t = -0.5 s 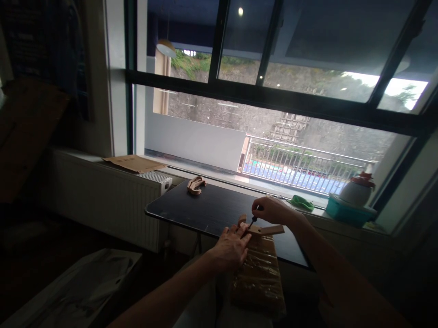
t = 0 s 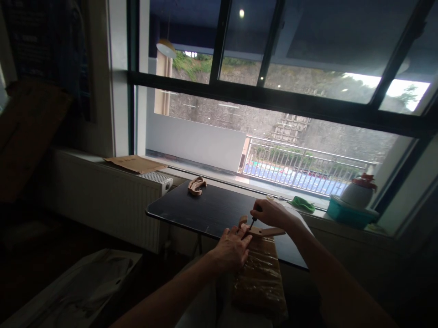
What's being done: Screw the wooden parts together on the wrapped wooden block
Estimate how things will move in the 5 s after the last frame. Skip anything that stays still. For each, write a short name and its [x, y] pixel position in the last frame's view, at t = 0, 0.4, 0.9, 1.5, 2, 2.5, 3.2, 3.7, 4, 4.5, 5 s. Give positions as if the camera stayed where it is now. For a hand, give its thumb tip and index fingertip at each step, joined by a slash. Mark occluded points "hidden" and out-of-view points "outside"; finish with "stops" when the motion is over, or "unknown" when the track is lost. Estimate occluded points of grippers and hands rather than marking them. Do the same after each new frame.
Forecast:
black-handled screwdriver: [254, 219] [254, 219] [254, 214] [254, 208] [255, 208] [255, 209] [258, 203] stops
left hand: [250, 252]/[253, 236] [250, 250]/[253, 235] [248, 241]/[254, 232] [252, 244]/[255, 232] [252, 243]/[255, 232] [247, 246]/[254, 233] [253, 231]/[256, 222] stops
right hand: [253, 211]/[255, 213] [255, 210]/[256, 212] [257, 208]/[256, 211] [256, 204]/[255, 206] [255, 202]/[254, 205] [254, 201]/[256, 206] [258, 194]/[260, 199] [255, 194]/[256, 197] [257, 197]/[253, 193] [259, 197]/[254, 190] [259, 197]/[254, 190]

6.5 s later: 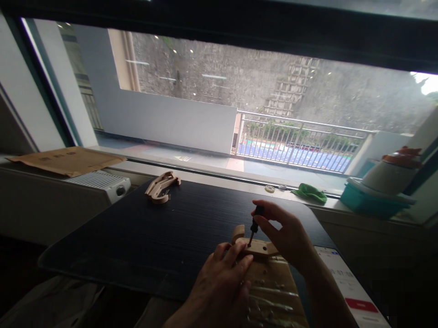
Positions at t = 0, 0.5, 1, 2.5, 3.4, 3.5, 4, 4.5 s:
left hand: [243, 284]/[254, 258] [242, 271]/[250, 251] [250, 221]/[250, 197] [257, 211]/[268, 204] [263, 221]/[274, 210] [266, 221]/[271, 209] [262, 215]/[258, 207] [264, 215]/[263, 203]
right hand: [260, 217]/[253, 203] [262, 213]/[257, 205] [292, 262]/[283, 257] [281, 278]/[277, 252] stops

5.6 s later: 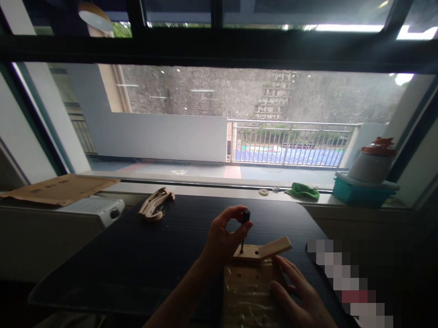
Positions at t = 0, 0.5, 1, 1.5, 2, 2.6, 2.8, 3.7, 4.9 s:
black-handled screwdriver: [244, 229] [244, 229] [240, 224] [235, 218] [235, 218] [235, 218] [235, 218] [234, 217] [231, 227]
left hand: [251, 224]/[248, 211] [246, 223]/[246, 213] [244, 223]/[245, 216] [239, 219]/[241, 212] [239, 218]/[241, 212] [239, 217]/[240, 211] [239, 217]/[241, 211] [240, 225]/[242, 222] [233, 249]/[232, 238]
right hand: [276, 281]/[272, 256] [277, 282]/[272, 257] [270, 269]/[267, 249] [286, 235]/[282, 219] [356, 257]/[337, 237] [348, 258]/[330, 248] [347, 252]/[331, 243] [236, 216]/[236, 221] [225, 218]/[234, 223]

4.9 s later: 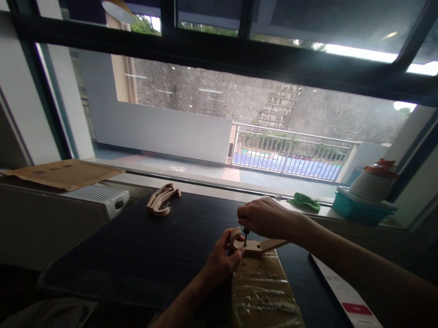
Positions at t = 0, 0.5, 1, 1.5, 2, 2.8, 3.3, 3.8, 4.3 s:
left hand: [243, 251]/[242, 241] [242, 251]/[242, 239] [242, 250]/[237, 227] stops
right hand: [241, 220]/[248, 226] [243, 216]/[249, 220] [246, 216]/[252, 222] [245, 216]/[248, 221] [249, 222]/[248, 224] [246, 218]/[250, 221] [249, 218]/[250, 223] [249, 225]/[247, 225] [247, 223]/[248, 225]

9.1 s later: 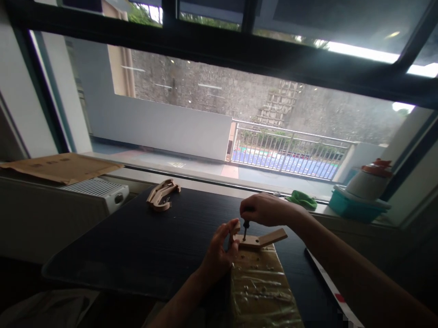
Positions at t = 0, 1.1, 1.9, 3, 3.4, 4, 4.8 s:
black-handled screwdriver: [246, 224] [245, 221] [249, 224] [249, 223] [247, 225] [249, 224] [278, 240]
left hand: [236, 241]/[237, 220] [235, 240]/[237, 221] [236, 241]/[238, 220] [236, 240]/[238, 220] [236, 241]/[238, 221] [237, 240]/[238, 220] [237, 243]/[236, 232]
right hand: [244, 216]/[243, 219] [237, 209]/[245, 214] [248, 218]/[249, 218] [246, 212]/[248, 215] [248, 221]/[246, 221] [249, 221]/[247, 219] [291, 230]/[284, 235]

